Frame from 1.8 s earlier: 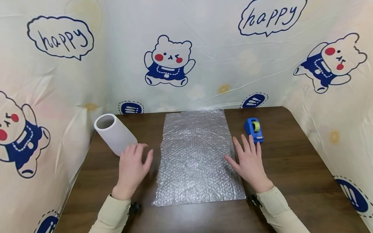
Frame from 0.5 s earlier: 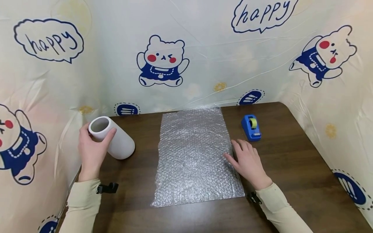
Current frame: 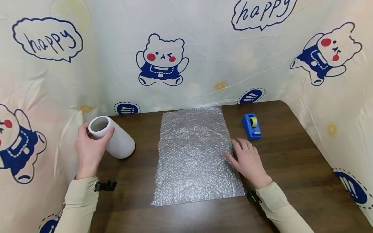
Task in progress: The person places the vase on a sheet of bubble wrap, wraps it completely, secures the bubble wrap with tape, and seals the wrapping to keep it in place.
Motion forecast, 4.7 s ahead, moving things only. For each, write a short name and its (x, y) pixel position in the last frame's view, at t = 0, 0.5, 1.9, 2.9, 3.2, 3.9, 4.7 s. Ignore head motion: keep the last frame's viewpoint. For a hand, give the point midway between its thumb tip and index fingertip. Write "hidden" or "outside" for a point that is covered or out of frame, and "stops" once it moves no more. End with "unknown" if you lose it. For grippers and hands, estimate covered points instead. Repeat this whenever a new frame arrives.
white ceramic vase: (113, 137) (117, 135) (173, 147) (190, 149) (195, 152) (198, 158) (199, 169)
left hand: (95, 126) (98, 124) (148, 139) (164, 143) (167, 146) (173, 153) (179, 171)
right hand: (224, 148) (224, 147) (213, 150) (200, 154) (203, 155) (206, 158) (206, 169)

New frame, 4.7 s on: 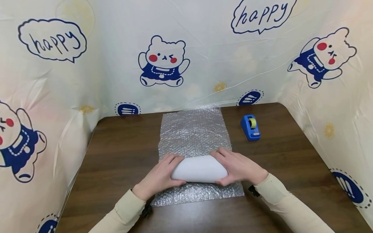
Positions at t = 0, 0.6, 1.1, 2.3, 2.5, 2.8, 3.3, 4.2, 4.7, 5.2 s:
left hand: (180, 170) (181, 174) (181, 175) (179, 202) (182, 201) (183, 203) (189, 175) (189, 170) stops
right hand: (207, 169) (208, 172) (207, 172) (207, 170) (207, 170) (207, 169) (207, 170) (211, 191) (209, 195) (207, 195)

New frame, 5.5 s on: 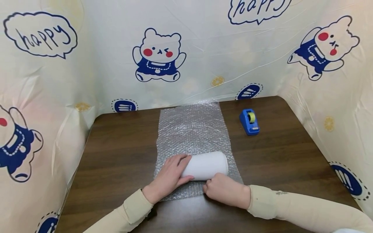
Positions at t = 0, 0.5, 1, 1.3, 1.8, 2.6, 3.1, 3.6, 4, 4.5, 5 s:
white ceramic vase: (199, 166) (199, 166) (199, 165) (199, 164) (198, 163) (199, 162) (198, 162) (198, 160) (197, 158) stops
bubble wrap sheet: (195, 150) (195, 149) (195, 145) (194, 144) (194, 143) (194, 140) stops
left hand: (187, 167) (188, 171) (187, 176) (187, 170) (187, 168) (185, 163) (186, 161) (183, 154) (188, 166) (184, 163) (184, 154)
right hand: (206, 190) (204, 182) (205, 177) (205, 176) (202, 181) (201, 166) (197, 163) (196, 159) (195, 157) stops

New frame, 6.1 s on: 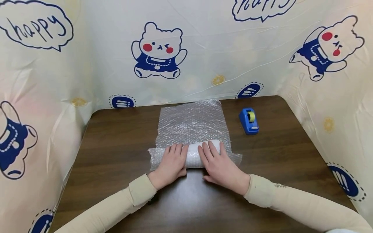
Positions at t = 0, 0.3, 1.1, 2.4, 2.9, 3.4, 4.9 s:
right hand: (195, 163) (196, 161) (198, 154) (193, 155) (193, 160) (193, 157) (193, 152)

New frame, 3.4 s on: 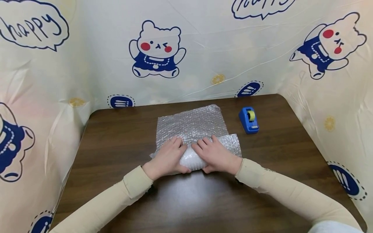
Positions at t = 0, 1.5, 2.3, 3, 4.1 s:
white ceramic vase: (195, 157) (194, 151) (195, 151) (195, 152) (195, 148)
left hand: (182, 160) (181, 155) (179, 150) (175, 144) (176, 155)
right hand: (192, 157) (192, 152) (193, 152) (194, 153) (193, 147)

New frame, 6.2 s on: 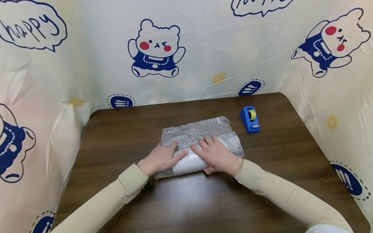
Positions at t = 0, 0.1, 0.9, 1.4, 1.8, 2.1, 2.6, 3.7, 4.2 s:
white ceramic vase: (197, 158) (197, 159) (197, 158) (196, 155) (196, 155) (197, 153) stops
left hand: (176, 148) (176, 148) (177, 152) (183, 163) (181, 159) (181, 159) (179, 157) (175, 141) (174, 140)
right hand: (192, 159) (192, 159) (194, 158) (193, 157) (190, 155) (192, 157) (193, 152) stops

